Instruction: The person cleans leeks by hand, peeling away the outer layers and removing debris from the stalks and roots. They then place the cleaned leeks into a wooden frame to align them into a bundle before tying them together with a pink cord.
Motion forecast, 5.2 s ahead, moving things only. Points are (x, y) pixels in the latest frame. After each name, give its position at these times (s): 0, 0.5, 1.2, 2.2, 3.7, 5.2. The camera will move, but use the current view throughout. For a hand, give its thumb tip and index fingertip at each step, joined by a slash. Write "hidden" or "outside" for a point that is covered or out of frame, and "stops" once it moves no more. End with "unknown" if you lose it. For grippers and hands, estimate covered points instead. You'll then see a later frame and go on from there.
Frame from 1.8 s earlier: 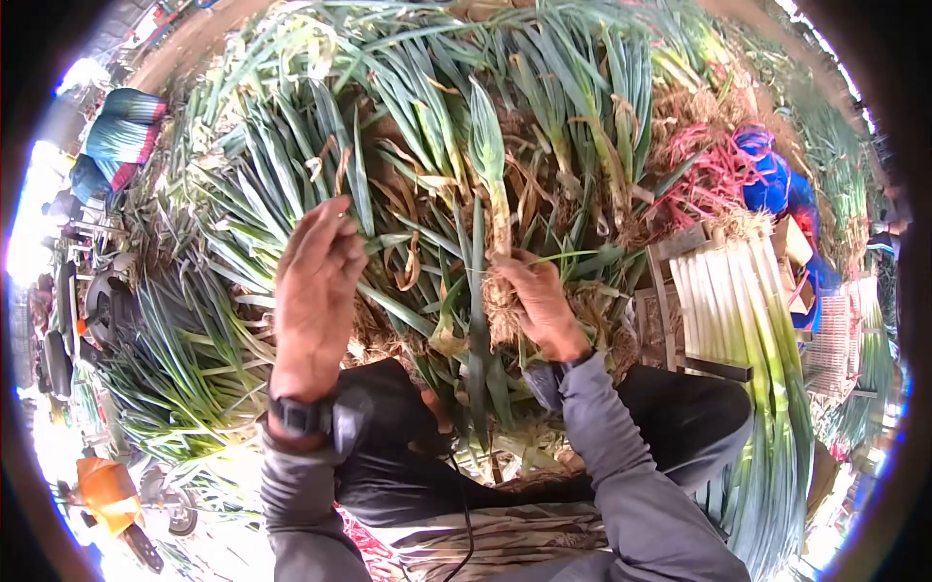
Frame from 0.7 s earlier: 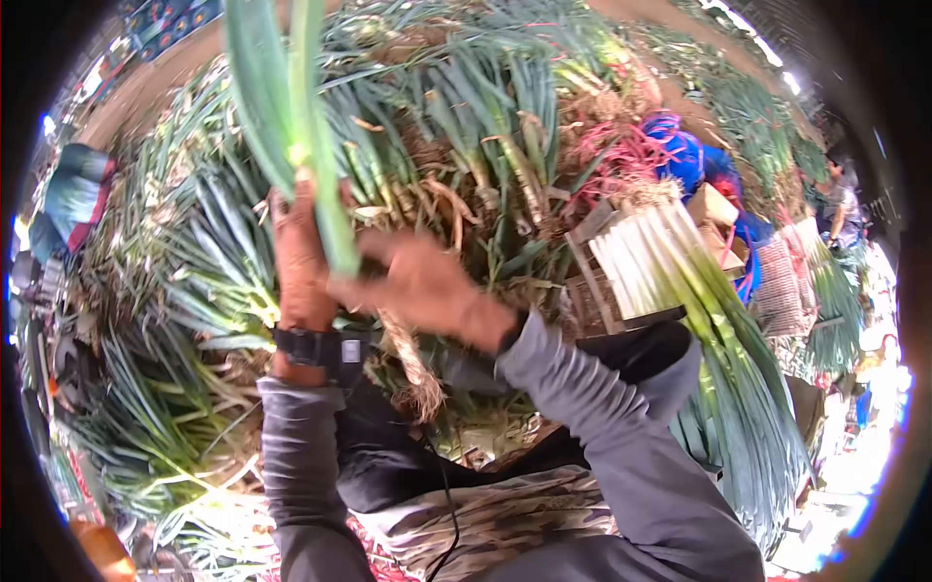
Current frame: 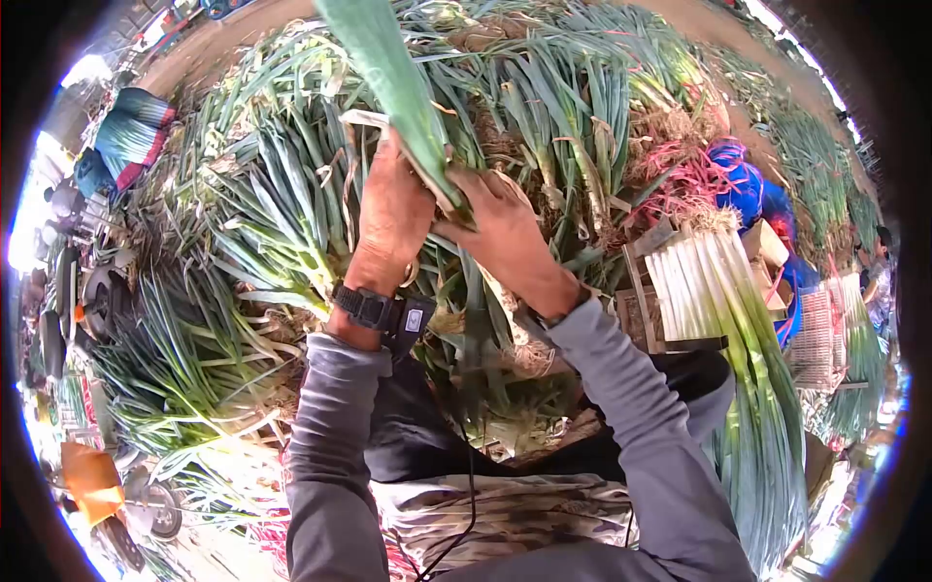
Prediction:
thick leek: (422, 163) (455, 148) (424, 167) (335, 168) (308, 153) (344, 152)
pale peeled leek skin: hidden hidden hidden (470, 328) (587, 330) (467, 348)
left hand: (396, 129)/(420, 118) (434, 155)/(451, 140) (417, 158)/(415, 141) (326, 150)/(321, 139) (274, 151)/(306, 143) (332, 129)/(348, 118)
right hand: (455, 216)/(465, 177) (465, 193)/(473, 181) (479, 239)/(474, 223) (467, 323)/(475, 289) (599, 362)/(600, 353) (462, 343)/(459, 311)

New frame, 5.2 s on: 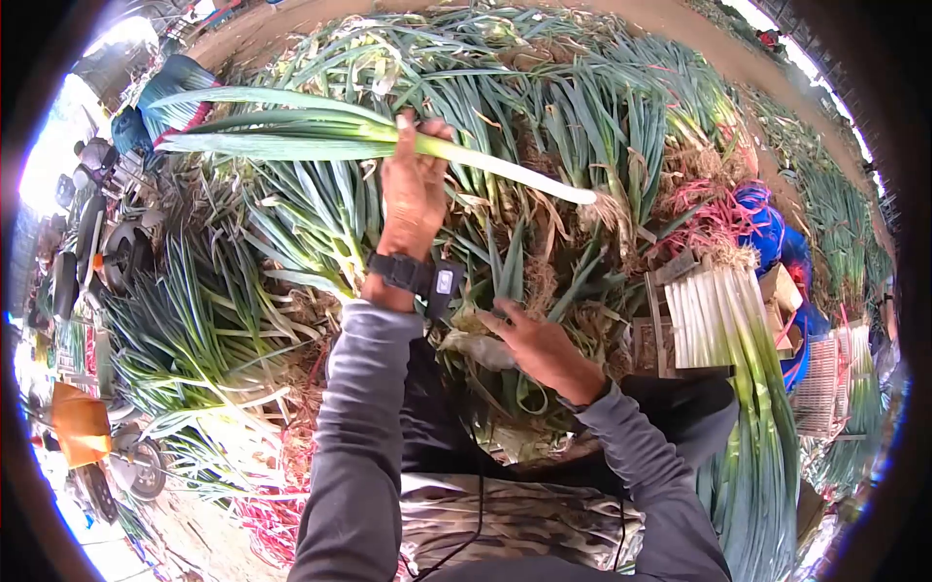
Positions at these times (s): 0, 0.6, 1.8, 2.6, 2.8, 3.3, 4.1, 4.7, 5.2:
thick leek: (408, 143) (553, 162) (771, 374) hidden hidden hidden hidden hidden hidden
slender leek: hidden hidden (577, 173) (577, 173) (577, 173) (519, 188) (522, 168) (481, 183) (359, 170)
left hand: (403, 118)/(413, 113) (494, 153)/(502, 139) (604, 210)/(604, 213) (458, 150)/(474, 151) (418, 157)/(436, 155) (401, 153)/(416, 161) (448, 158)/(450, 165) (473, 153)/(476, 152) (339, 137)/(342, 138)
right hand: (491, 337)/(491, 307) (603, 178)/(593, 182) (762, 381)/(769, 388) (601, 219)/(596, 237) (548, 205)/(549, 212) (533, 243)/(537, 240) (502, 271)/(495, 256) (486, 223)/(487, 227) (488, 311)/(486, 316)

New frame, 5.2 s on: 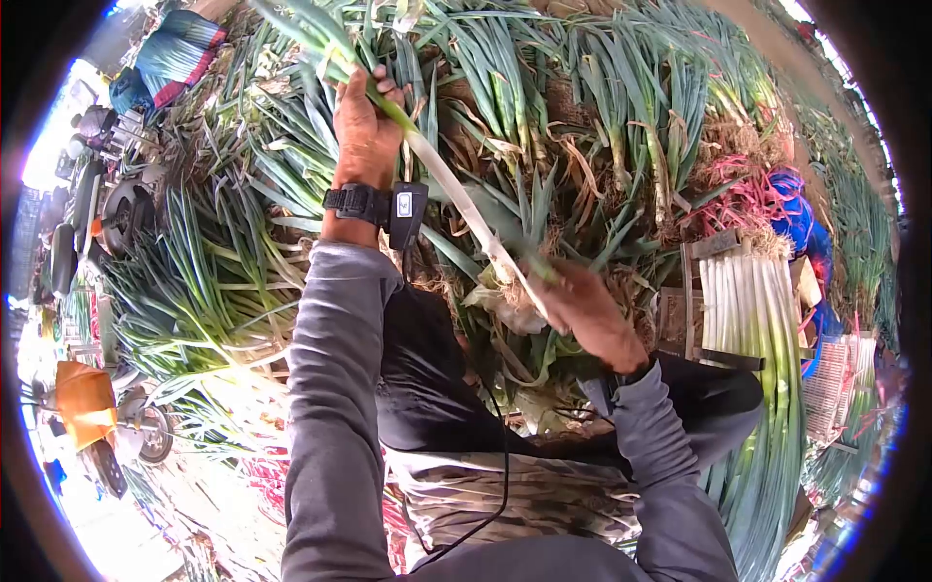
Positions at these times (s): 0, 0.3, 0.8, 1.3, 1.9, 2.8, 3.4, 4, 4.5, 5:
slender leek: (387, 105) (371, 125) (382, 97) (369, 138) (522, 95) (441, 95) (287, 117) (176, 351) hidden hidden
left hand: (362, 67)/(365, 69) (341, 88)/(339, 94) (350, 65)/(350, 70) (329, 99)/(336, 99) (522, 64)/(538, 44) (421, 51)/(406, 61) (218, 99)/(210, 103) (157, 341)/(154, 329) (376, 258)/(380, 262) (380, 236)/(383, 241)
right hand: (539, 281)/(532, 283) (587, 376)/(582, 385) (550, 293)/(575, 250) (538, 383)/(533, 369) (563, 80)/(581, 67) (634, 221)/(632, 213) (511, 250)/(506, 235) (566, 206)/(564, 210) (513, 171)/(524, 171) (561, 158)/(562, 165)

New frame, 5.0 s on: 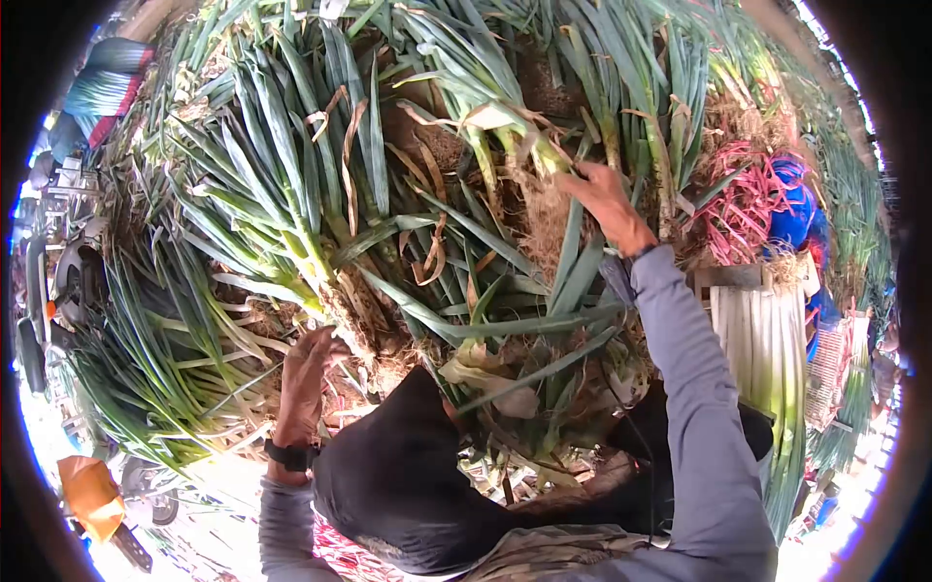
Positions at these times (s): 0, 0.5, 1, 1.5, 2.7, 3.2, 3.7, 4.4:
leek with curved stalk: (521, 134) (688, 301) (699, 377) (357, 195) (233, 374) (283, 184) (276, 186) (516, 327)
left hand: (327, 334)/(333, 328) (368, 294)/(402, 252) (602, 204)/(629, 180) (315, 144)/(331, 112) (217, 155)/(239, 161) (216, 129)/(189, 134) (196, 119)/(165, 133) (458, 173)/(418, 119)
right hand: (554, 187)/(554, 191) (638, 317)/(621, 291) (630, 379)/(620, 343) (575, 391)/(575, 366) (589, 490)/(585, 484) (569, 447)/(599, 400) (542, 438)/(538, 433) (548, 334)/(529, 207)

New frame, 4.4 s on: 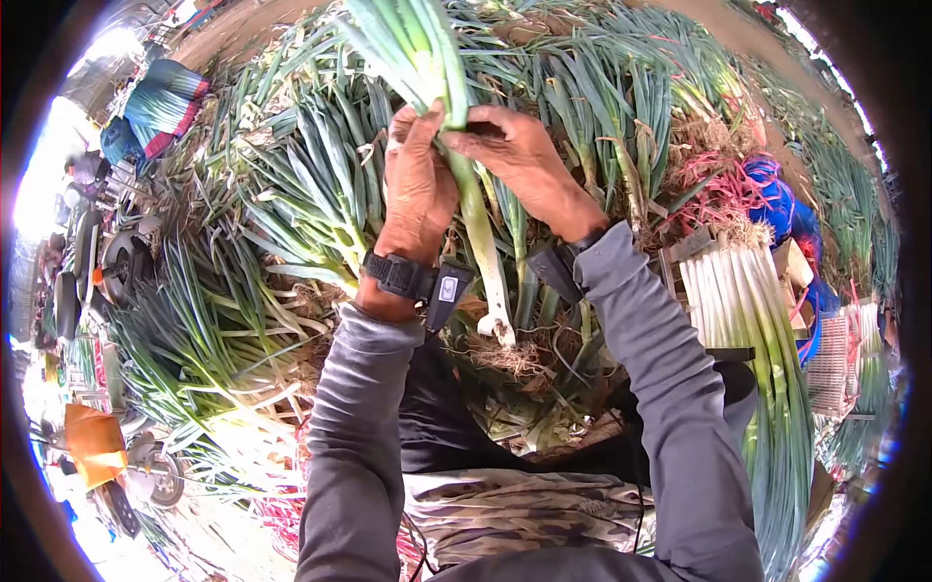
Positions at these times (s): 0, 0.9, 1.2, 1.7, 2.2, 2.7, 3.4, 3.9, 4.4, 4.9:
leek with curved stalk: (451, 145) (408, 136) (434, 149) (492, 170) (377, 140) (366, 142) (362, 138) (455, 142) (316, 134) (327, 149)
left hand: (434, 109)/(426, 103) (407, 109)/(393, 100) (435, 119)/(416, 103) (461, 118)/(461, 103) (340, 104)/(361, 100) (329, 103)/(361, 86) (331, 112)/(346, 113) (448, 113)/(440, 83) (323, 114)/(300, 110) (303, 128)/(295, 127)
right hand: (459, 143)/(460, 125) (567, 278)/(568, 263) (554, 291)/(561, 261) (493, 178)/(495, 164) (598, 249)/(589, 248) (508, 278)/(507, 251) (570, 352)/(570, 336) (483, 203)/(489, 189) (525, 331)/(532, 330) (497, 278)/(508, 239)

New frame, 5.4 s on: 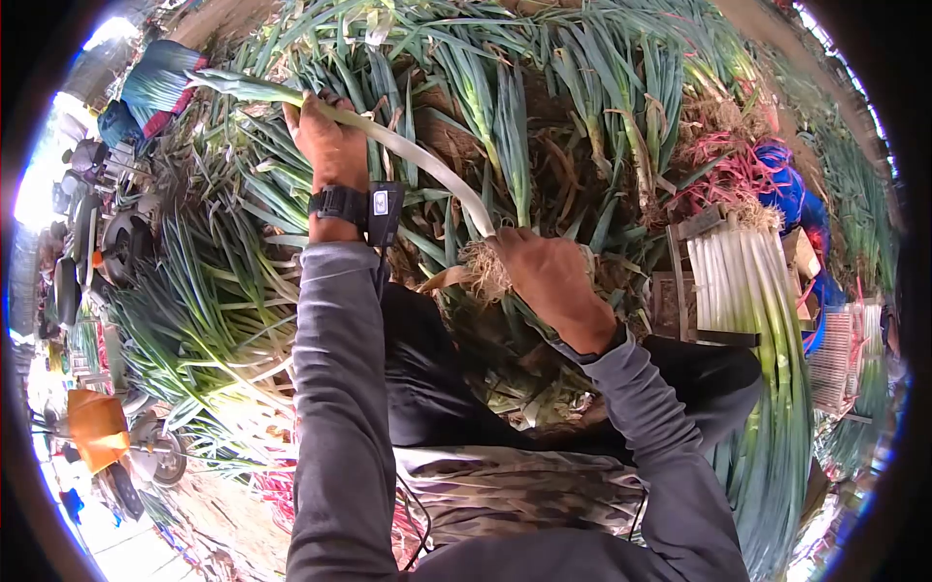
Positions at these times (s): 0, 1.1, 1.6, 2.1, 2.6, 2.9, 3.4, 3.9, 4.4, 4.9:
leek with curved stalk: (332, 112) (361, 129) (352, 95) (414, 74) (552, 116) (786, 133) (851, 347) (798, 349) (781, 308) (781, 308)
left hand: (312, 94)/(302, 96) (316, 109)/(324, 114) (327, 84)/(335, 83) (405, 55)/(415, 50) (559, 98)/(556, 97) (616, 126)/(609, 119) (687, 222)/(671, 219) (681, 230)/(671, 230) (595, 135)/(598, 138) (451, 98)/(465, 100)
right hand: (498, 256)/(512, 245) (554, 381)/(561, 372) (504, 305)/(488, 276) (534, 251)/(526, 237) (596, 123)/(571, 116) (828, 154)/(813, 146) (845, 345)/(849, 346) (795, 348)/(795, 352) (799, 286)/(796, 274) (511, 208)/(528, 211)

